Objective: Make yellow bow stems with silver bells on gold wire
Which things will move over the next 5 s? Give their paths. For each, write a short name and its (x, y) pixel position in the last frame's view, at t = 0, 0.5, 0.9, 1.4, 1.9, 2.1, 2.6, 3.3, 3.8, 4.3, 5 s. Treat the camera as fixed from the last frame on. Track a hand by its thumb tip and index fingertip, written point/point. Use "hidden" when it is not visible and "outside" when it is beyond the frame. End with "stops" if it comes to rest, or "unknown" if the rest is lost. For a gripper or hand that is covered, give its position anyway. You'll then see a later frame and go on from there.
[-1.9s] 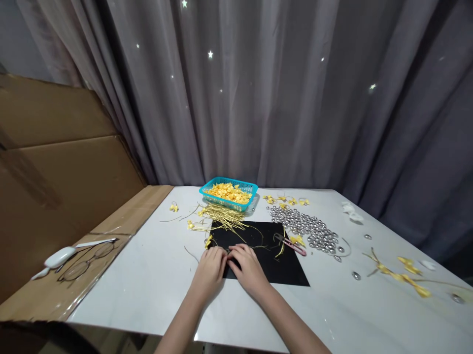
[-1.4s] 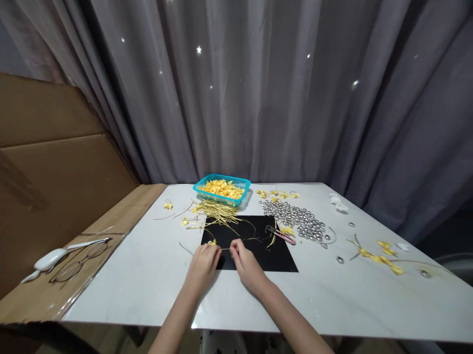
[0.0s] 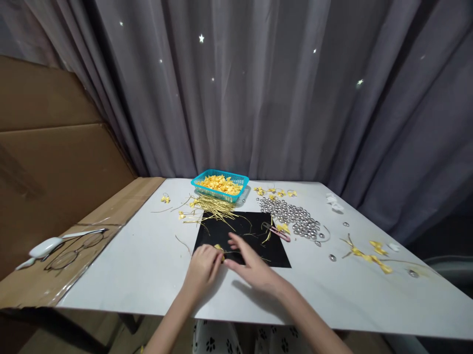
yellow bow with silver bell on gold wire: (219, 249) (200, 260) (185, 257) (189, 296) (136, 298) (141, 295) (147, 293) (148, 293) (149, 293) (151, 293) (157, 294)
left hand: (219, 254)/(219, 257) (201, 241)/(205, 256) (196, 241)/(196, 255) (203, 283)/(201, 299) (157, 284)/(152, 301) (159, 284)/(156, 297) (229, 285)/(232, 271) (220, 258)/(221, 269) (216, 255)/(217, 264) (218, 258)/(218, 267) (223, 260)/(220, 268)
right hand: (230, 257)/(230, 236) (225, 249)/(233, 267) (268, 244)/(278, 260) (204, 297)/(202, 273) (238, 279)/(237, 291) (249, 273)/(249, 283) (227, 274)/(224, 283) (237, 241)/(232, 235) (229, 277)/(222, 265) (237, 331)/(230, 276) (244, 324)/(238, 320)

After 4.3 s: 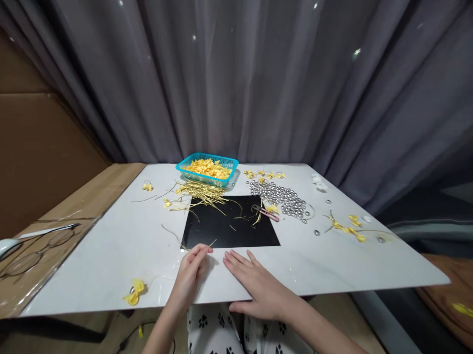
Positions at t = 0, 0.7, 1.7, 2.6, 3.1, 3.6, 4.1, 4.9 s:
left hand: (210, 246)/(210, 254) (215, 248)/(213, 255) (220, 254)/(216, 261) (232, 267)/(227, 273) (234, 267)/(230, 277) (230, 266)/(227, 276) (235, 248)/(235, 258) (231, 243)/(228, 255)
right hand: (232, 313)/(223, 261) (240, 306)/(233, 302) (244, 263)/(238, 266) (237, 259)/(236, 263) (234, 267)/(231, 270) (235, 263)/(233, 268) (252, 249)/(250, 252) (245, 242)/(242, 240)

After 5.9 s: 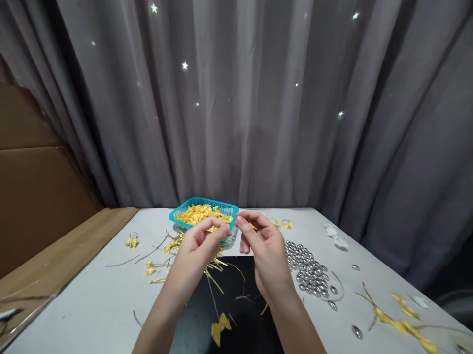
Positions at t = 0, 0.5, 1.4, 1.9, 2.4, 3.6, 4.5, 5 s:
yellow bow with silver bell on gold wire: (220, 328) (192, 312) (196, 309) (207, 302) (192, 316) (207, 322) (207, 318) (209, 317)
thin metal needle: (235, 220) (222, 234) stops
left hand: (228, 226)/(223, 237) (218, 232)/(216, 261) (217, 231)/(210, 265) (219, 235)/(216, 270) (219, 235)/(219, 270) (216, 232)/(218, 269) stops
right hand: (235, 218)/(235, 218) (224, 234)/(221, 231) (224, 233)/(222, 240) (220, 237)/(217, 244) (223, 237)/(217, 240) stops

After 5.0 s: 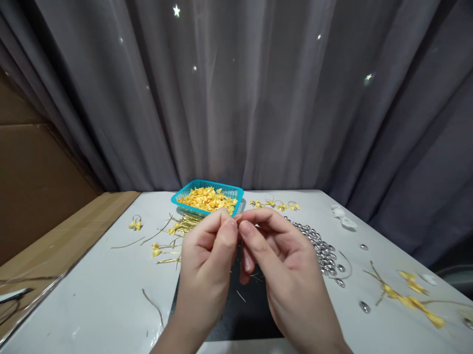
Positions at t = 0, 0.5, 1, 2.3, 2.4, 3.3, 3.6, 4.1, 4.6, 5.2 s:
yellow bow with silver bell on gold wire: (231, 322) (233, 320) hidden (223, 325) (224, 319) (226, 317) (224, 302) (222, 318) stops
thin metal needle: (238, 221) (237, 223) (237, 223) (239, 227) (239, 226) (239, 225) (238, 225) (238, 226) (238, 228) (239, 231)
left hand: (234, 214)/(236, 259) (235, 214)/(236, 258) (235, 213)/(232, 255) (232, 220)/(224, 259) (234, 220)/(228, 260) (234, 218)/(233, 257) (236, 217)/(235, 256) (230, 220)/(226, 257) (229, 220)/(229, 258) (230, 223)/(223, 265)
right hand: (239, 219)/(234, 223) (238, 220)/(236, 227) (237, 221)/(235, 228) (239, 225)/(235, 231) (240, 225)/(234, 229) (237, 222)/(233, 229) (239, 224)/(235, 229) (238, 225)/(232, 230) (236, 230)/(237, 228) (238, 231)/(241, 230)

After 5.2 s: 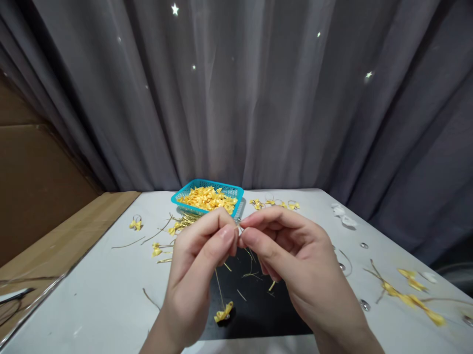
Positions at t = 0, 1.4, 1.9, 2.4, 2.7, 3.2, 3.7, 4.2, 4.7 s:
yellow bow with silver bell on gold wire: (223, 314) (214, 304) (221, 307) (223, 307) stops
thin metal needle: (241, 229) (241, 229) (244, 229) (249, 223) (245, 224) (243, 225) (242, 226) stops
left hand: (231, 221)/(225, 264) (230, 221)/(230, 254) (230, 223)/(230, 256) (228, 225)/(224, 257) (233, 223)/(229, 255) (233, 220)/(232, 253) (234, 221)/(231, 254) stops
right hand: (239, 229)/(243, 229) (239, 229)/(242, 229) (244, 230)/(244, 231) (249, 217)/(243, 201) (246, 220)/(243, 215) (241, 223)/(242, 221) (241, 224)/(238, 225) stops

